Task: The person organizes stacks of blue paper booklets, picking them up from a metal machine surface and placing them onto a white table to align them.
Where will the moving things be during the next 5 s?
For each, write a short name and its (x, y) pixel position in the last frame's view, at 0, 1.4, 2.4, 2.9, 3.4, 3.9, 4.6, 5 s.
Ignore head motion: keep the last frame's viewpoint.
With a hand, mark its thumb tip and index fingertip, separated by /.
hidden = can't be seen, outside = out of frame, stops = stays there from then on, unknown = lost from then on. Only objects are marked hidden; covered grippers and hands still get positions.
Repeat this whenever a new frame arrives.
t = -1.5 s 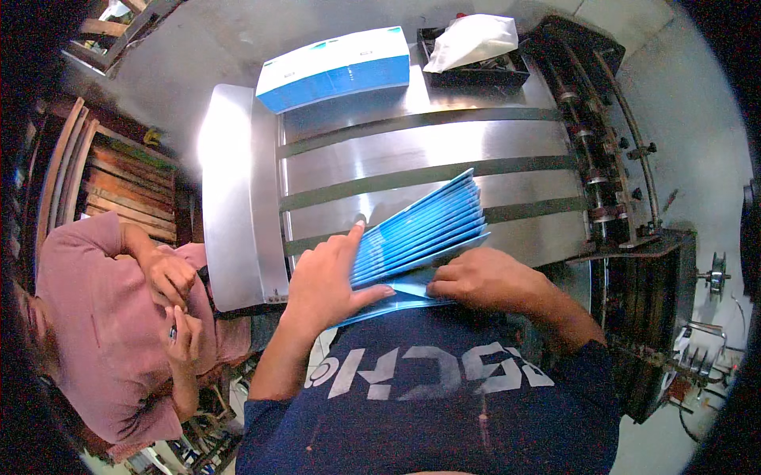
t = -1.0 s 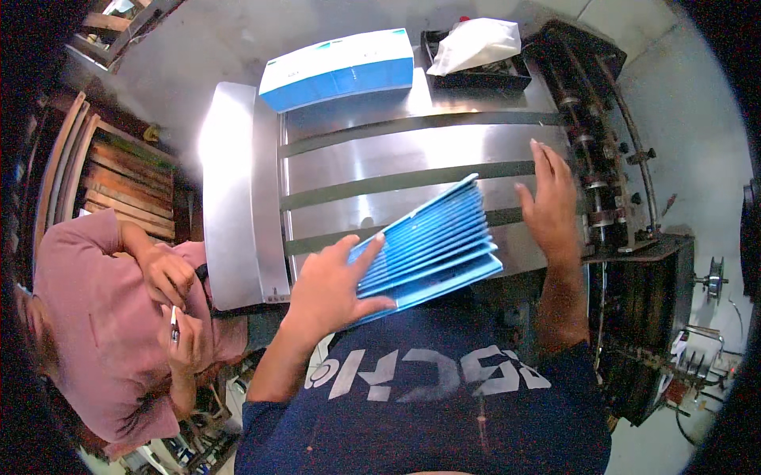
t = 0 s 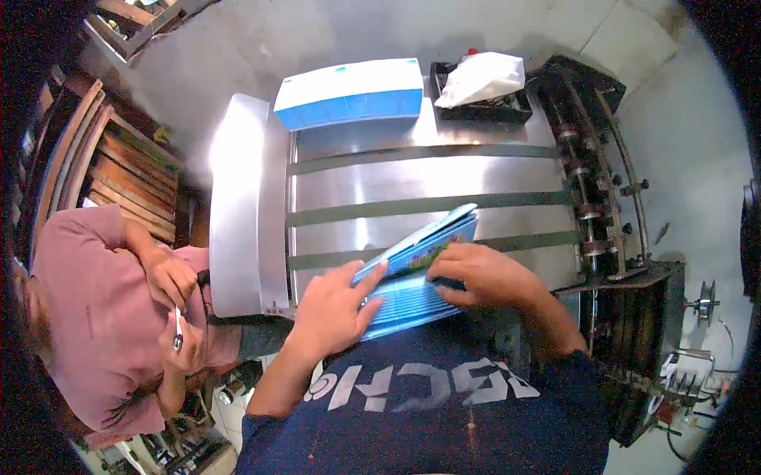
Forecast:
stack of blue booklets: (407, 275) (415, 301) stops
left hand: (381, 301)/(380, 263) (388, 314)/(393, 280) (385, 312)/(395, 288) (385, 312)/(395, 288) (383, 315)/(395, 287) (381, 318)/(395, 293) (383, 313)/(394, 286) (384, 314)/(396, 285)
right hand: (445, 290)/(432, 275) (431, 263)/(430, 253) (441, 277)/(433, 270) (443, 283)/(443, 274) (453, 274)/(445, 269) (457, 286)/(439, 281) (453, 290)/(449, 272) (452, 290)/(447, 277)

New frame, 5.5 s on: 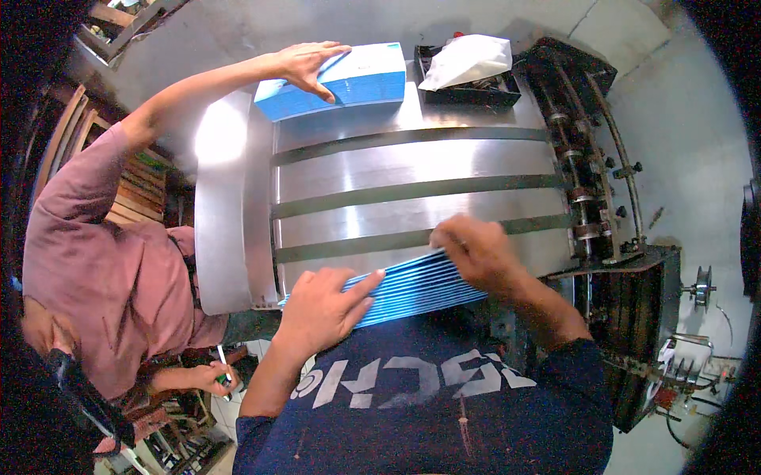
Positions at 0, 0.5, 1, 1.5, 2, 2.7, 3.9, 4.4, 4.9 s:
stack of blue booklets: (398, 289) (395, 280) (394, 282) (393, 283) (393, 283) (389, 286) (383, 275) stops
left hand: (369, 304)/(380, 272) (371, 303)/(374, 260) (373, 303)/(373, 257) unknown
right hand: (439, 243)/(437, 238) (431, 281)/(432, 275) (430, 285)/(421, 274) (435, 282)/(420, 269) (443, 283)/(436, 280) (426, 293)/(422, 286) (518, 229)/(470, 186) unknown

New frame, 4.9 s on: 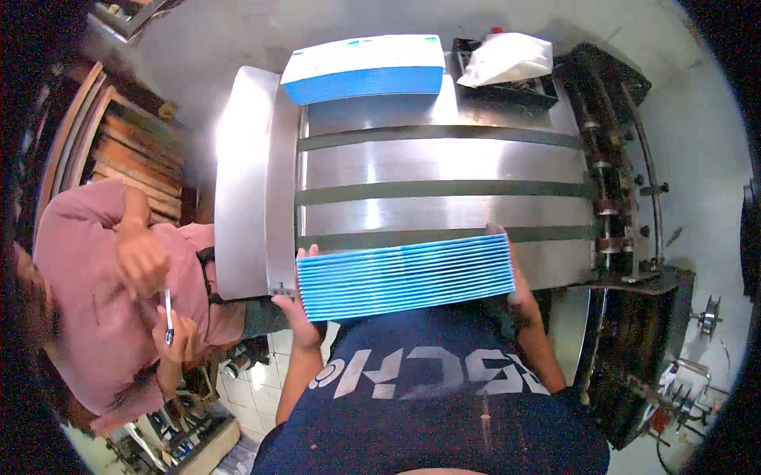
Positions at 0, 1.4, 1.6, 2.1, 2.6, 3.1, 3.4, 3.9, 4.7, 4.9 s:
stack of blue booklets: (405, 275) (444, 259) (454, 262) (426, 249) (407, 259) (414, 293) (439, 311) (482, 384) (468, 454) outside
left hand: (270, 297)/(304, 250) (359, 295)/(308, 272) (379, 302)/(317, 268) (353, 273)/(320, 239) (344, 264)/(322, 254) (333, 281)/(305, 272) (350, 277)/(344, 258) (474, 325)/(485, 300) (501, 442)/(506, 436) (497, 471)/(501, 464)
right hand: (508, 265)/(494, 227) (541, 221)/(536, 194) (552, 230)/(544, 203) (512, 238)/(518, 213) (489, 244)/(493, 232) (494, 298)/(515, 289) (496, 358)/(527, 344) (466, 431)/(491, 428) outside/(433, 471) outside

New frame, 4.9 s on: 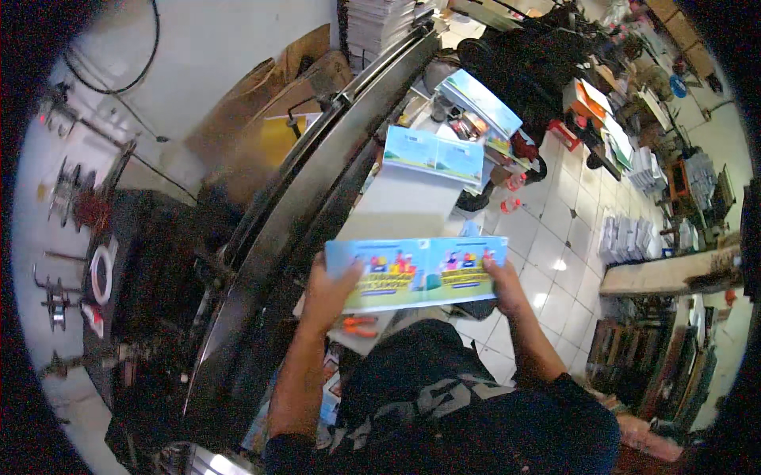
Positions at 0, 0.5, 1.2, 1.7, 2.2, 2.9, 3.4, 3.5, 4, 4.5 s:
stack of blue booklets: (416, 272) (443, 173) (445, 176) (414, 210) (411, 213) (403, 227) (402, 220) (403, 221) (398, 219) (380, 213)
stack of blue booklets: (434, 156) (434, 156) (435, 150) (404, 198) hidden hidden hidden hidden hidden hidden
left hand: (358, 265)/(349, 255) (414, 155)/(397, 161) (413, 169)/(392, 153) (379, 264)/(360, 250) (389, 268)/(365, 256) (405, 279)/(370, 274) (408, 269)/(375, 264) (406, 270)/(378, 266) (391, 261)/(362, 269) (367, 245)/(352, 260)
right hand: (485, 260)/(479, 252) (491, 174)/(491, 174) (492, 176)/(486, 181) (453, 183)/(448, 167) (446, 188)/(424, 140) (448, 208)/(428, 178) (440, 190)/(431, 182) (441, 189)/(432, 181) (431, 186)/(424, 165) (403, 181)/(403, 160)

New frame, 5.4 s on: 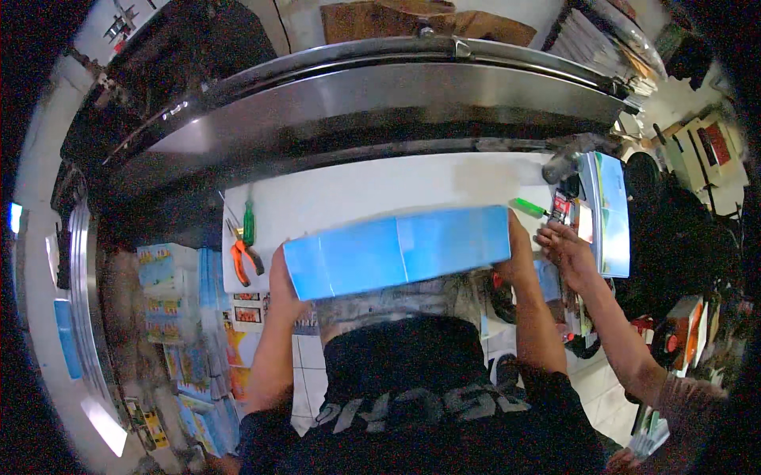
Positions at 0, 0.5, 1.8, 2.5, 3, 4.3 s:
stack of blue booklets: (398, 251) (401, 212) (397, 217) (410, 196) (369, 202) (383, 223)
left hand: (309, 262)/(294, 240) (368, 232)/(328, 144) (392, 204)/(385, 167) (384, 212)/(377, 170) (377, 213)/(340, 199) (368, 251)/(382, 199)
right hand: (478, 240)/(489, 213) (476, 235)/(487, 200) (431, 252)/(421, 224) (425, 256)/(420, 239) (439, 228)/(461, 222) (461, 251)/(473, 194)

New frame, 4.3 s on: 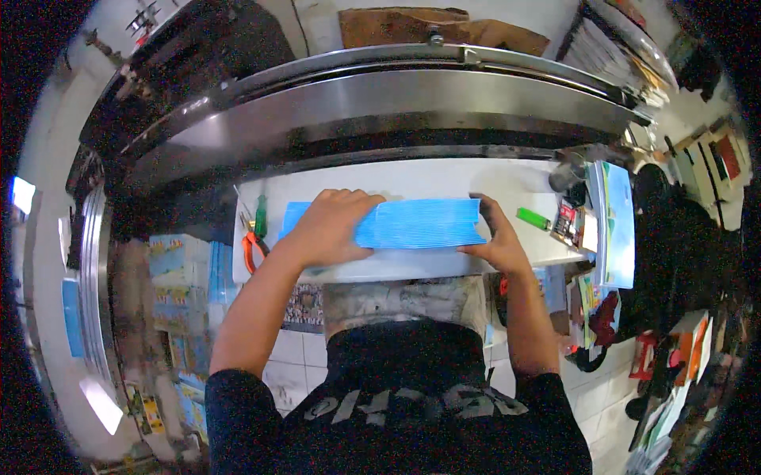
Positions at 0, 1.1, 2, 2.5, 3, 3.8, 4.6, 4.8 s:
stack of blue booklets: (383, 223) (385, 235) (385, 237) (384, 236) (382, 232) (356, 217) (344, 229) (347, 224)
smaller stack of blue booklets: hidden hidden hidden hidden hidden (479, 224) (484, 200) (482, 199)
left hand: (367, 250)/(381, 200) (330, 272)/(311, 245) (332, 272)/(313, 247) (330, 265)/(302, 230) (326, 263)/(303, 231) (319, 250)/(301, 224) (288, 251)/(282, 237) (293, 241)/(283, 222)
right hand: (459, 252)/(472, 197) (448, 266)/(483, 214) (448, 268)/(484, 217) (449, 276)/(489, 210) (437, 282)/(434, 236) (507, 284)/(522, 258) (493, 225)/(524, 206) (460, 224)/(496, 180)

